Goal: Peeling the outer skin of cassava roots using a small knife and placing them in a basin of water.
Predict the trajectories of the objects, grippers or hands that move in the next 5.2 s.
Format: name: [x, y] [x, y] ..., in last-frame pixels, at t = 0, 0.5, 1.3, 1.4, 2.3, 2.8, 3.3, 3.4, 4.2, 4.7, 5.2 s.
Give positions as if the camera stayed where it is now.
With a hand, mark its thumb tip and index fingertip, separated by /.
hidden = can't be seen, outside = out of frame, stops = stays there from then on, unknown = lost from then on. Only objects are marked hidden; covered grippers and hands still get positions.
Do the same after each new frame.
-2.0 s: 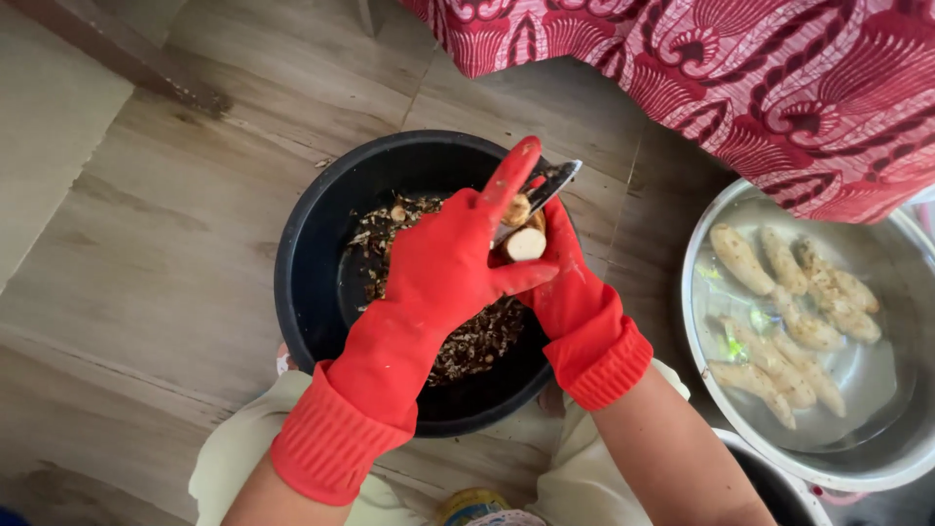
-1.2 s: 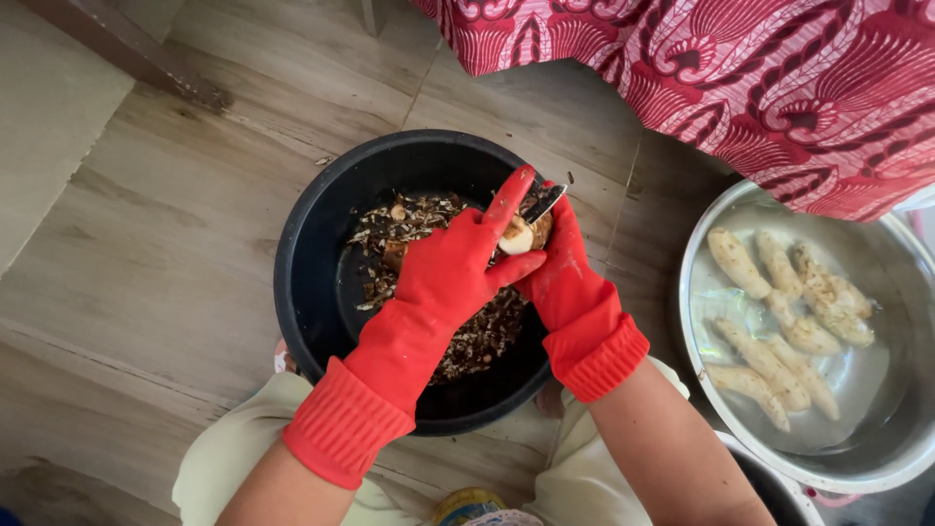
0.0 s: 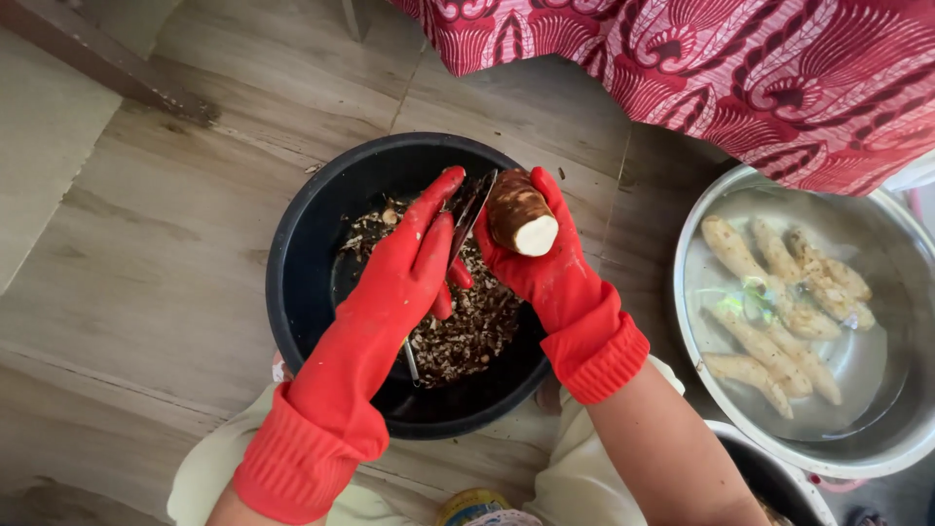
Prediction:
small yellow-handled knife: [463, 226] [456, 234] [454, 226] [480, 264] [475, 253] [447, 229] [495, 295] [499, 302] [502, 317] [486, 255] [469, 226]
brown cassava root with trimmed ends: [520, 213] [497, 239] [494, 252] [501, 244] [487, 244] [476, 258] [507, 225] [506, 225] [508, 221] [492, 226] [484, 235]
left hand: [445, 225]/[452, 176] [442, 222]/[445, 184] [450, 232]/[443, 234] [461, 256]/[456, 253] [455, 244]/[452, 249] [430, 226]/[428, 231] [477, 284]/[472, 287] [485, 298]/[478, 300] [483, 298]/[471, 313] [477, 249]/[468, 265] [458, 234]/[449, 250]
right hand: [535, 169]/[499, 193] [496, 183]/[462, 210] [499, 212]/[475, 231] [505, 207]/[481, 226] [497, 214]/[468, 227] [479, 214]/[452, 234] [519, 191]/[489, 206] [522, 188]/[488, 206] [527, 181]/[485, 203] [500, 188]/[463, 213] [515, 196]/[469, 226]

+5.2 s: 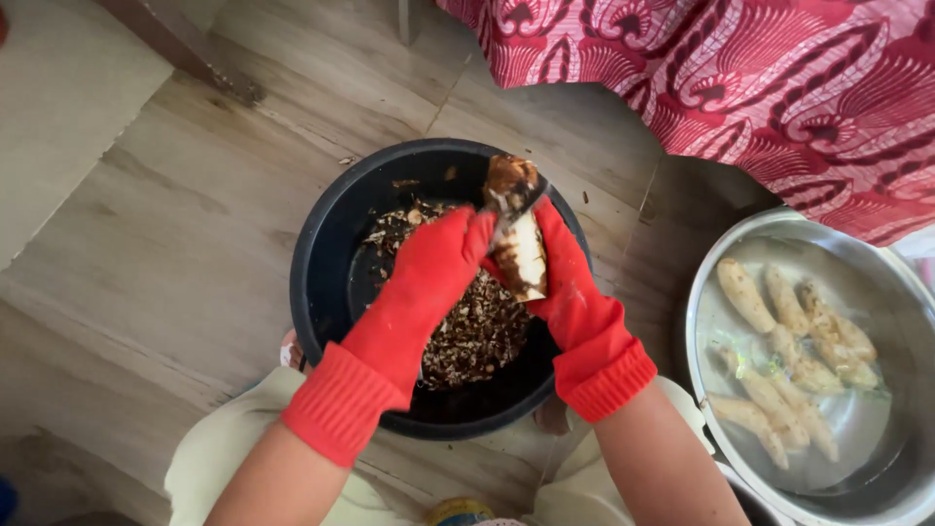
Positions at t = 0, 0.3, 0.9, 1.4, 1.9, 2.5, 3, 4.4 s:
small yellow-handled knife: [505, 218] [522, 268] [501, 212] [548, 291] [509, 204] [508, 212] [506, 215] [545, 288]
brown cassava root with trimmed ends: [517, 229] [530, 223] [531, 221] [548, 205] [521, 219] [516, 229] [519, 227] [543, 209]
left hand: [495, 222]/[481, 240] [502, 245]/[494, 262] [496, 212]/[484, 227] [538, 273]/[525, 281] [496, 194]/[482, 211] [493, 211]/[478, 226] [495, 214]/[490, 227] [530, 257]/[522, 291]
right hand: [553, 194]/[504, 219] [566, 186]/[513, 214] [564, 183]/[516, 219] [582, 176]/[525, 191] [561, 187]/[522, 201] [561, 185]/[516, 195] [574, 187]/[526, 199] [582, 183]/[525, 200]

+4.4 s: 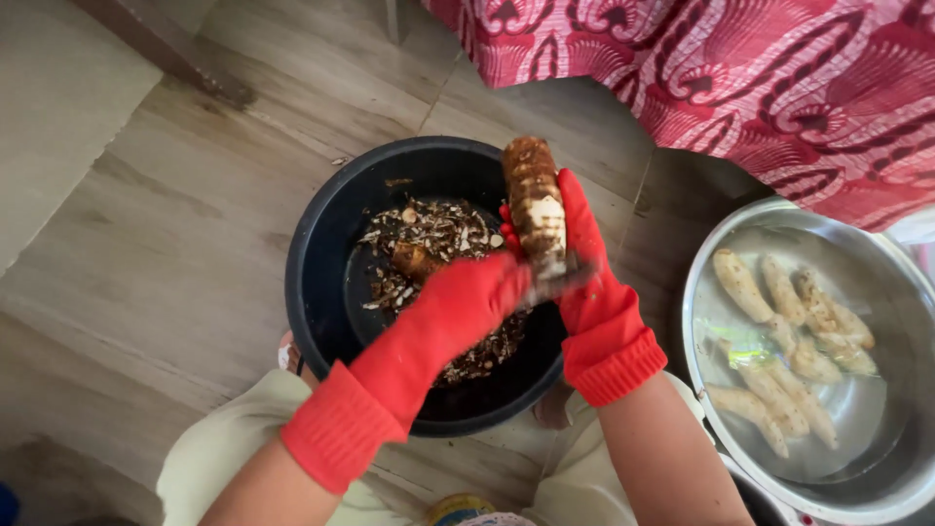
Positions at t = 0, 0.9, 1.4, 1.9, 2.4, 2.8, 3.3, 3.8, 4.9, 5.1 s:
small yellow-handled knife: [539, 288] [511, 229] [505, 209] [498, 204] [512, 208] [537, 284] [527, 247] [523, 230] [502, 236] [528, 289]
brown cassava root with trimmed ends: [536, 207] [519, 219] [515, 219] [508, 217] [522, 203] [535, 199] [530, 198] [517, 206] [549, 191] [550, 189]
left hand: [523, 257]/[516, 291] [497, 226]/[488, 241] [491, 203]/[484, 221] [495, 206]/[483, 220] [497, 205]/[489, 222] [527, 261]/[504, 280] [505, 233]/[500, 244] [518, 228]/[500, 241] [502, 247]/[503, 229] [500, 303]/[519, 259]
right hand: [575, 181]/[518, 199] [560, 183]/[513, 209] [547, 180]/[505, 200] [547, 180]/[500, 203] [552, 172]/[503, 184] [568, 168]/[515, 183] [555, 166]/[507, 185] [574, 180]/[524, 179] [579, 147]/[524, 165] [587, 153]/[532, 173]

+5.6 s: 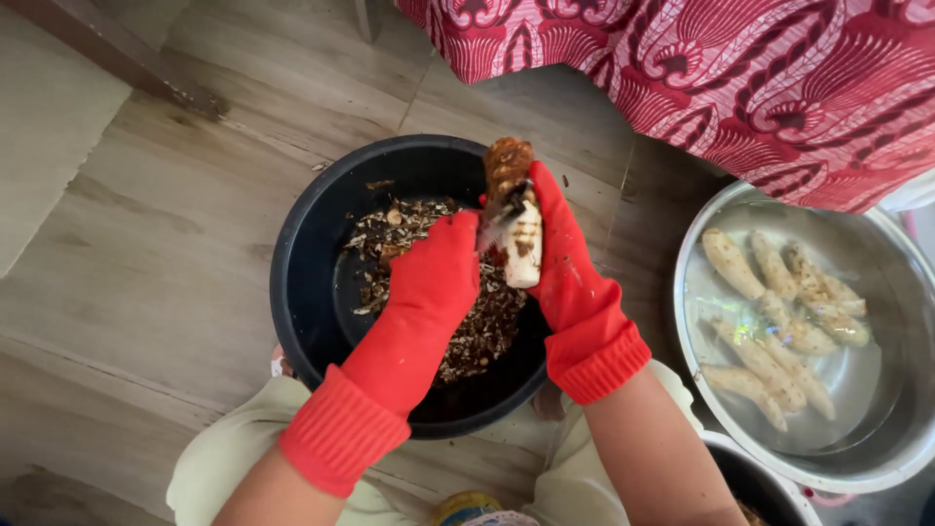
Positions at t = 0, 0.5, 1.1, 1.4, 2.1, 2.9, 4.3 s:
small yellow-handled knife: [491, 229] [489, 233] [482, 226] [495, 271] [497, 295] [506, 311] [492, 278]
brown cassava root with trimmed ends: [514, 213] [516, 215] [506, 221] [507, 215] [509, 215] [519, 214] [508, 232]
left hand: [478, 258]/[476, 242] [465, 259]/[467, 222] [459, 256]/[461, 225] [462, 288]/[470, 250] [471, 307]/[473, 278] [492, 328]/[497, 293] [475, 295]/[472, 270]
right hand: [552, 180]/[503, 189] [535, 139]/[500, 175] [525, 156]/[499, 182] [531, 169]/[488, 193] [534, 173]/[484, 192] [553, 177]/[488, 192] [545, 197]/[486, 205]

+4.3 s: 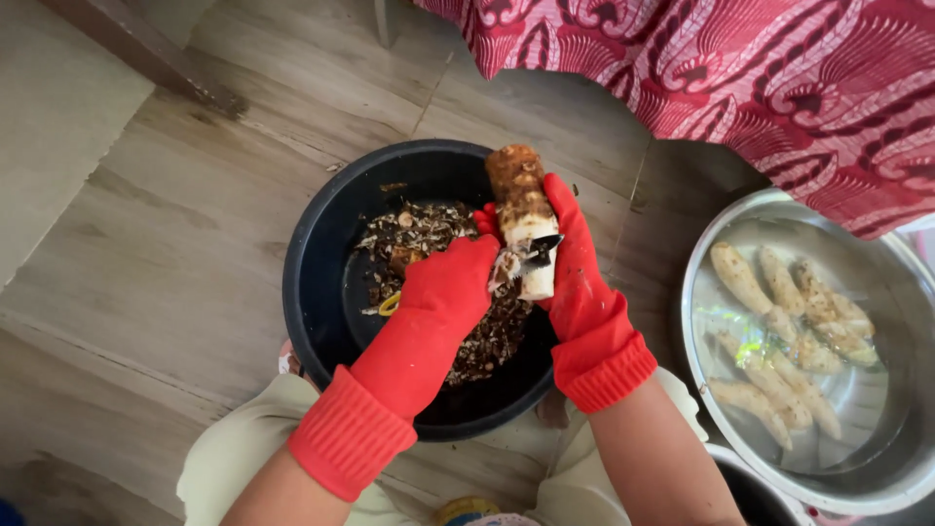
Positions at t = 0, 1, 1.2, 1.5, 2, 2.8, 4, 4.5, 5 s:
small yellow-handled knife: [508, 263] [505, 258] [502, 258] [459, 290] [503, 361] [538, 308] [513, 292] [510, 290] [515, 304]
brown cassava root with trimmed ends: [526, 219] [526, 220] [522, 215] [514, 233] [517, 249] [541, 231] [520, 232] [520, 234] [527, 230]
left hand: [492, 279]/[489, 255] [501, 270]/[500, 249] [504, 267]/[493, 242] [480, 275]/[481, 268] [514, 381]/[490, 305] [563, 340]/[516, 269] [530, 302]/[507, 270] [521, 304]/[505, 274] [528, 323]/[514, 270]
right hand: [564, 184]/[505, 193] [555, 185]/[497, 196] [578, 196]/[499, 194] [544, 206]/[494, 222] [535, 211]/[488, 234] [571, 189]/[514, 209] [546, 199]/[495, 217] [552, 187]/[501, 189] [556, 196]/[492, 207]

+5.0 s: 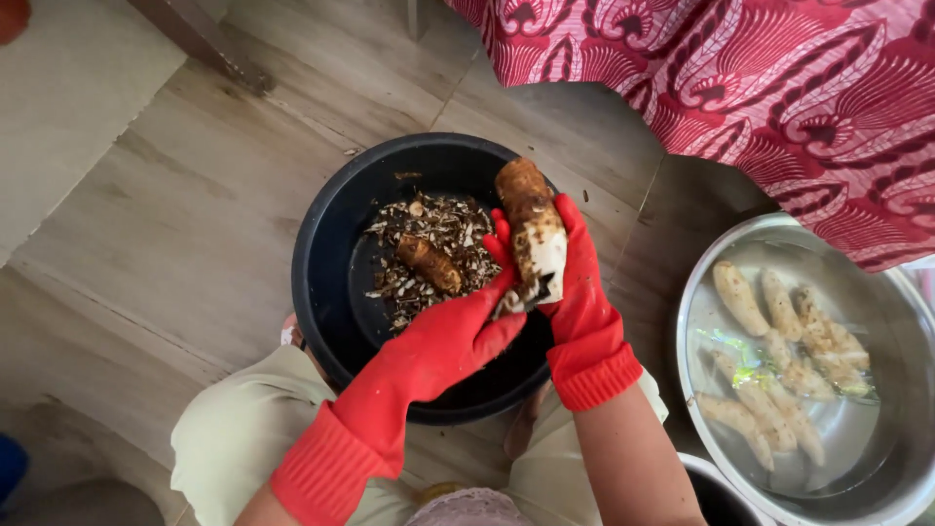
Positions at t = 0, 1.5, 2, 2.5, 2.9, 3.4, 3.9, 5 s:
small yellow-handled knife: [517, 300] [495, 243] [491, 233] [523, 307] [526, 306] [528, 274] [521, 246] [524, 281]
brown cassava root with trimmed ends: [535, 231] [531, 234] [519, 243] [541, 223] [543, 222] [546, 227] [543, 228] [535, 229]
left hand: [527, 318]/[519, 267] [521, 264]/[502, 261] [508, 244]/[501, 266] [539, 328]/[527, 266] [540, 327]/[528, 271] [548, 289]/[530, 263] [540, 261]/[509, 244] [532, 293]/[513, 253]
right hand: [566, 201]/[503, 205] [552, 206]/[497, 207] [564, 205]/[503, 204] [569, 202]/[520, 201] [571, 200]/[525, 201] [574, 201]/[526, 200] [566, 206]/[517, 202] [589, 209]/[529, 203]

